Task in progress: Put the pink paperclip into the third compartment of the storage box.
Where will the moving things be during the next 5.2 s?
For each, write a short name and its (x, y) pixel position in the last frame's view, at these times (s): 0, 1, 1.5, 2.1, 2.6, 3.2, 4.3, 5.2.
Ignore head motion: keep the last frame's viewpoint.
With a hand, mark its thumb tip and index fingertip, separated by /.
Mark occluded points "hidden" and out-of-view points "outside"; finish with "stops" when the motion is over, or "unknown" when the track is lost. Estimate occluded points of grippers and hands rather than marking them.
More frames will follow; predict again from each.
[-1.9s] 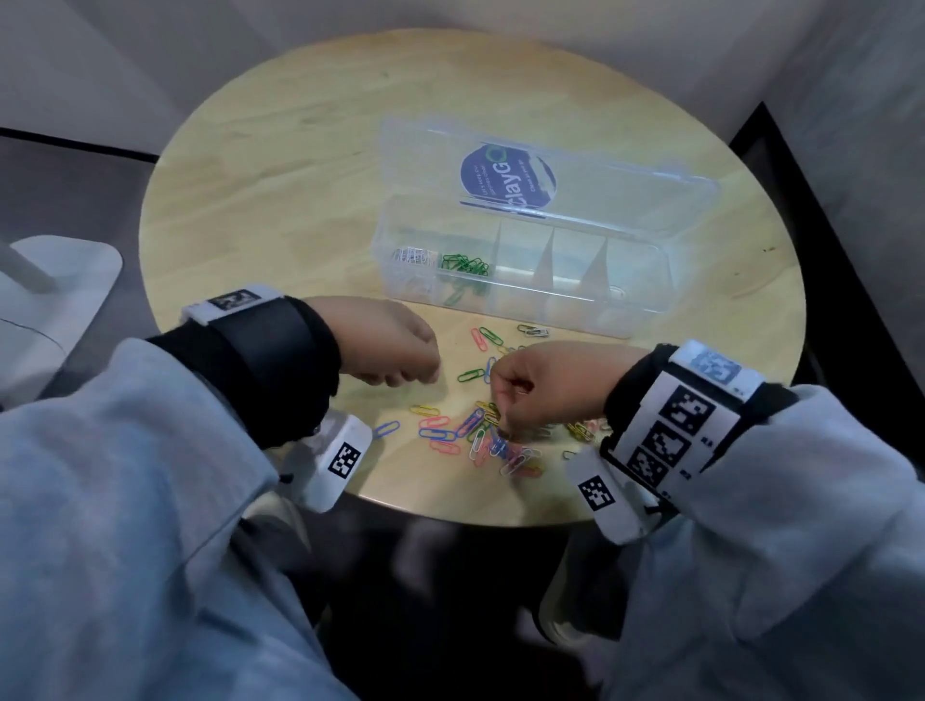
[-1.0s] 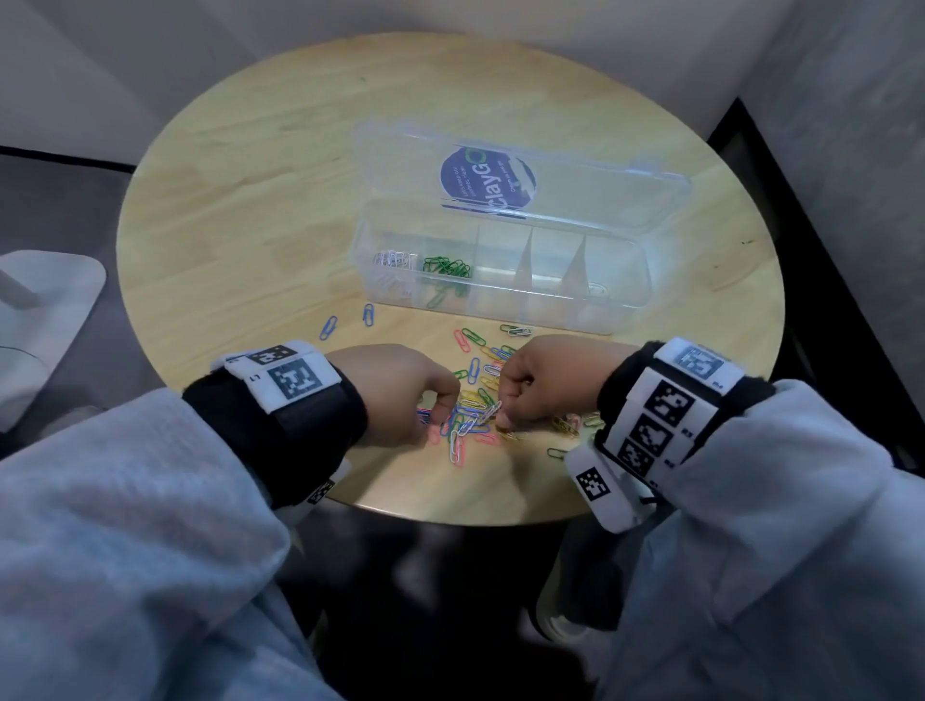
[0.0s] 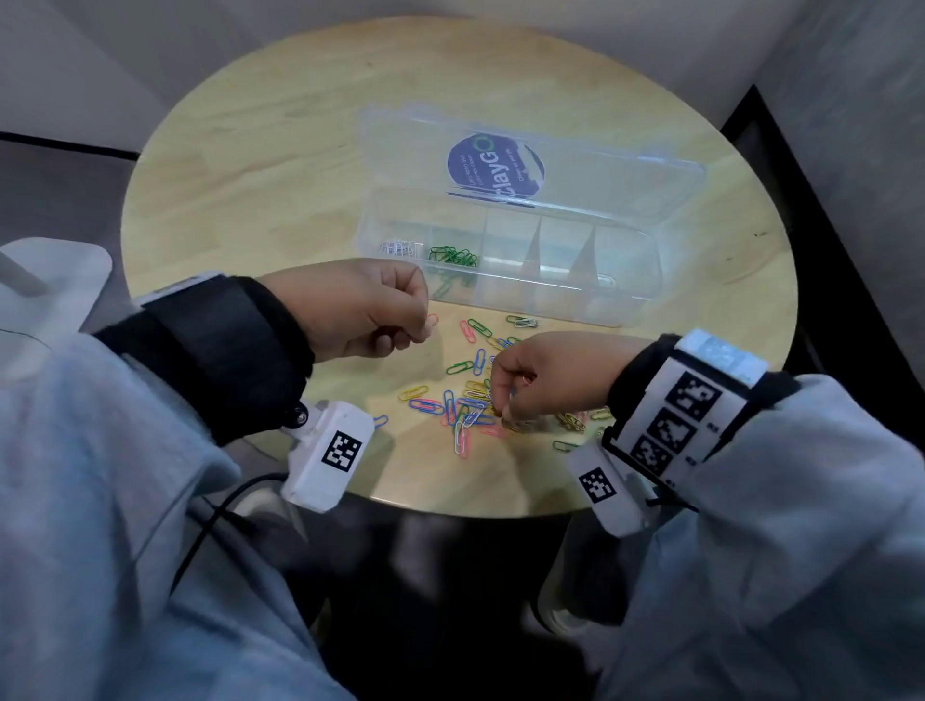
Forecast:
bunch of pink paperclips: (429, 322) (405, 343) hidden hidden hidden hidden hidden hidden
left hand: (425, 335)/(418, 310) (400, 333)/(449, 304) (407, 350)/(437, 357) (405, 410)/(411, 403) (398, 410)/(402, 404) (418, 426)/(416, 414) (435, 356)/(426, 358) (438, 407)/(439, 402)
right hand: (512, 407)/(499, 412) (501, 407)/(500, 403) (474, 402)/(483, 403) (478, 436)/(470, 439) (466, 441)/(465, 437) (495, 393)/(495, 391) (482, 351)/(460, 328) (495, 373)/(498, 374)

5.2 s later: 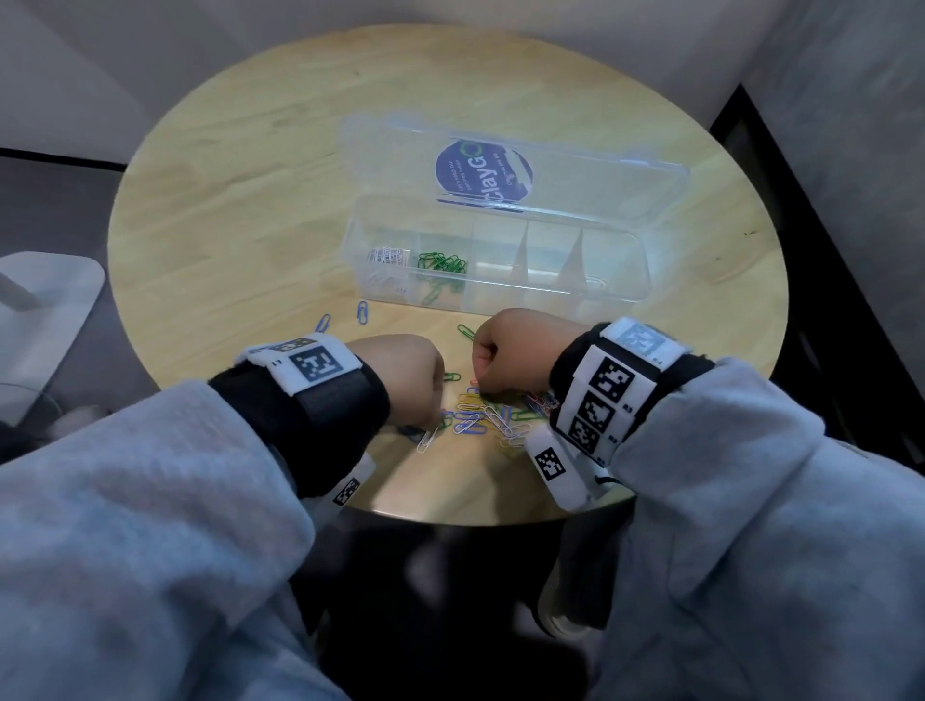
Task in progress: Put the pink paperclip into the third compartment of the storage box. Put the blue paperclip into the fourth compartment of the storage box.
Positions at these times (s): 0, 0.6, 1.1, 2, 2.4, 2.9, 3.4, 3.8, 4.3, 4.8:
bunch of pink paperclips: hidden (491, 342) (546, 262) (491, 274) stops
left hand: (428, 414)/(428, 410) (440, 413)/(434, 405) (449, 375)/(431, 369) (514, 224)/(526, 212) (471, 311)/(478, 309) (427, 435)/(387, 408) (420, 418)/(389, 405) (415, 429)/(408, 426) (340, 288)/(343, 271) (319, 301)/(305, 315)
right hand: (485, 379)/(487, 380) (497, 357)/(479, 350) (536, 244)/(517, 236) (552, 326)/(545, 342) (566, 351)/(543, 354) (538, 386)/(517, 372) (492, 390)/(487, 385) (496, 399)/(493, 391) (497, 400)/(496, 402) (495, 404)/(488, 402)

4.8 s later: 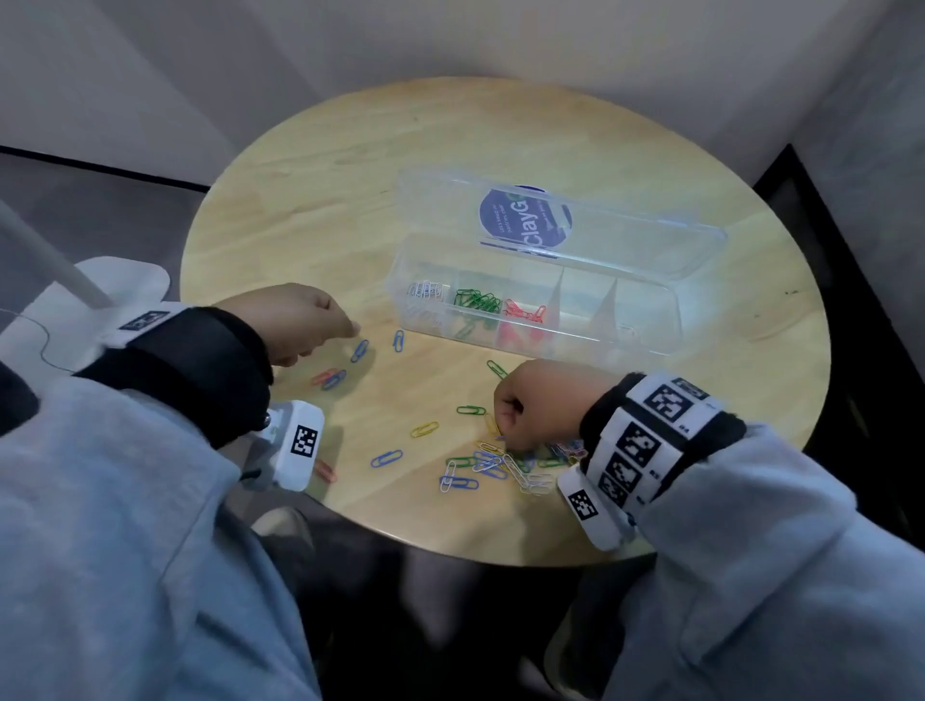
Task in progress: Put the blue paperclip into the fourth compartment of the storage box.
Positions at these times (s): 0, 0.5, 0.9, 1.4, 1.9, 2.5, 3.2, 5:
blue paperclip: (386, 458) (386, 458) (386, 458) (388, 459) (439, 435) (482, 465) hidden (580, 326)
blue paperclip: (360, 350) (370, 356) (334, 339) (279, 313) hidden hidden hidden hidden
left hand: (361, 328)/(346, 340) (363, 367)/(362, 362) (377, 355)/(364, 357) (268, 316)/(282, 311) (325, 352)/(305, 362) (334, 393)/(333, 378) (348, 360)/(336, 363) (440, 374)/(412, 369)
right hand: (517, 442)/(509, 440) (488, 394)/(471, 399) (448, 436)/(443, 437) (392, 469)/(381, 455) (445, 435)/(444, 435) (493, 457)/(480, 468) (460, 491)/(460, 478) (609, 297)/(618, 287)

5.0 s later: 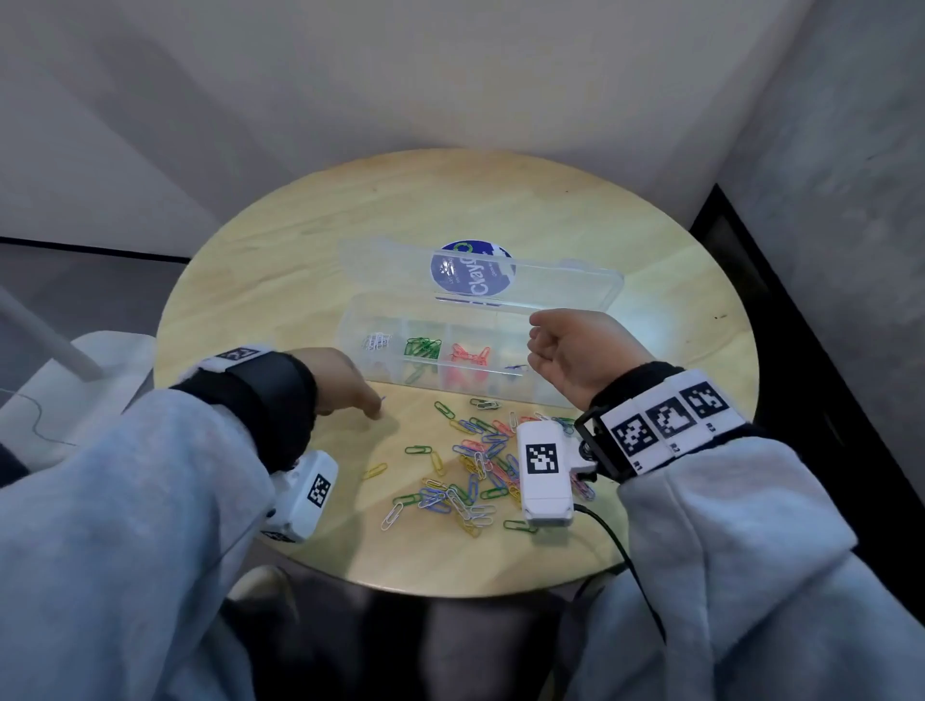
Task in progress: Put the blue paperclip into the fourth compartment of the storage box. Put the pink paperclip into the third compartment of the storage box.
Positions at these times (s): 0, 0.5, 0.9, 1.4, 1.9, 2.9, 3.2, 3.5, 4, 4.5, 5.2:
left hand: (382, 418)/(357, 415) (526, 336)/(508, 338) (477, 318)/(492, 310) (257, 411)/(244, 410) (278, 433)/(266, 436) (279, 393)/(269, 388) (359, 394)/(372, 395) (436, 422)/(433, 426) (476, 443)/(485, 439) (463, 451)/(453, 447) (477, 438)/(449, 440)
right hand: (530, 336)/(532, 327) (552, 368)/(538, 378) (509, 396)/(500, 404) (372, 482)/(357, 471) (279, 517)/(275, 505) (327, 505)/(325, 506) (507, 414)/(482, 418) (571, 415)/(564, 428) (585, 477)/(579, 474) (569, 454)/(571, 459) (580, 430)/(556, 433)

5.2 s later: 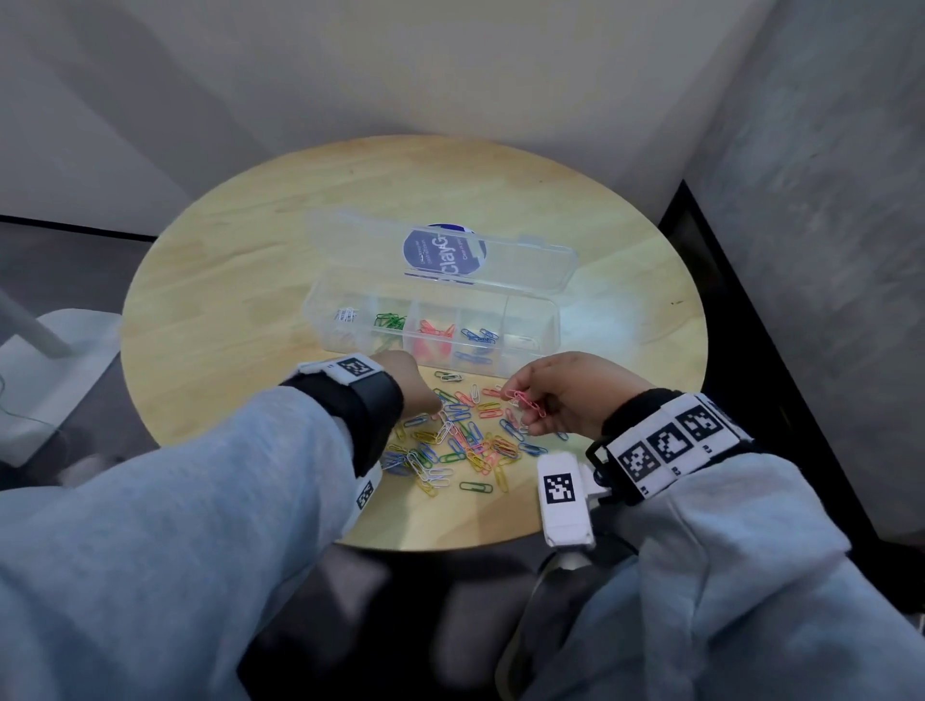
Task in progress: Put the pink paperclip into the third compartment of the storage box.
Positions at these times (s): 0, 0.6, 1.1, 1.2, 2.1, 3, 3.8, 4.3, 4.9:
left hand: (439, 406)/(411, 407) (434, 419)/(429, 417) (442, 402)/(441, 391) (450, 419)/(452, 411) (448, 424)/(446, 427) (477, 405)/(466, 416) (470, 444)/(459, 437) (446, 384)/(448, 377) (494, 457)/(484, 451)
right hand: (534, 398)/(510, 398) (525, 398)/(524, 404) (530, 421)/(531, 422) (528, 417)/(528, 418) (510, 414)/(518, 412) (516, 428)/(541, 418) (552, 468)/(566, 466) (547, 458)/(581, 454) (558, 415)/(572, 423)

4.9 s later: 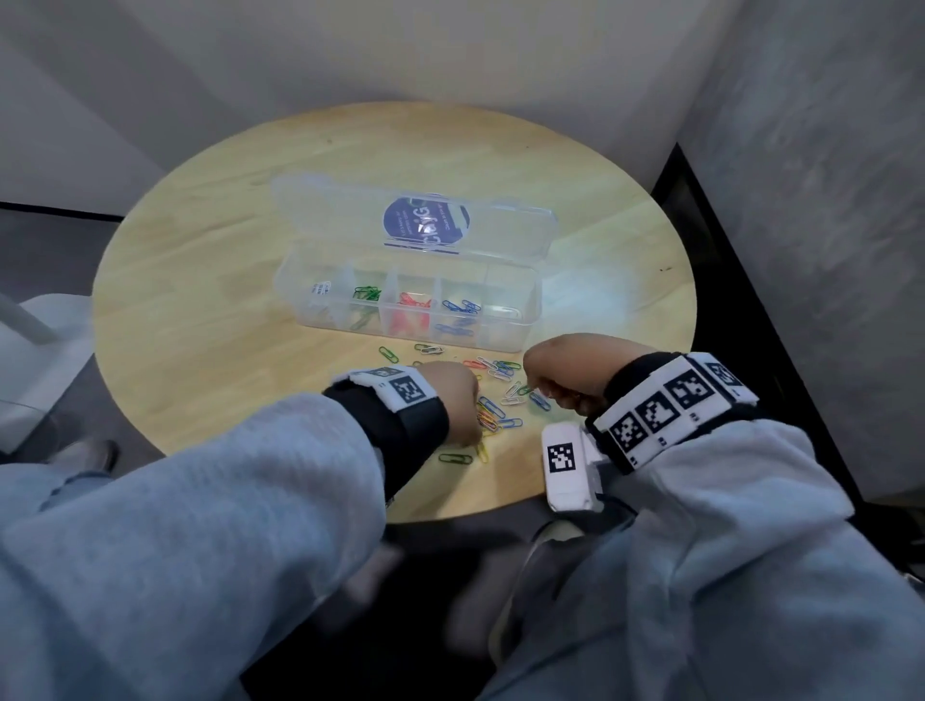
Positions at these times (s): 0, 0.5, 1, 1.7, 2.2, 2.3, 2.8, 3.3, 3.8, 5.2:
bunch of pink paperclips: hidden hidden hidden hidden (522, 371) (526, 366) hidden hidden hidden (553, 286)
bunch of pink paperclips: hidden hidden (398, 371) (388, 369) hidden hidden hidden hidden (380, 329) hidden
left hand: (474, 428)/(464, 422) (451, 431)/(452, 430) (413, 356)/(419, 360) (397, 358)/(419, 355) (419, 367)/(422, 371) (423, 367)/(435, 366) (453, 367)/(449, 360) (427, 381)/(423, 382) (397, 318)/(385, 311) (465, 391)/(462, 387)
right hand: (538, 383)/(550, 391) (511, 396)/(511, 403) (484, 416)/(500, 412) (491, 388)/(498, 397) (509, 351)/(503, 358) (510, 339)/(509, 356) (490, 364)/(468, 354) (482, 360)/(482, 369) (495, 396)/(495, 399) (555, 294)/(536, 254)

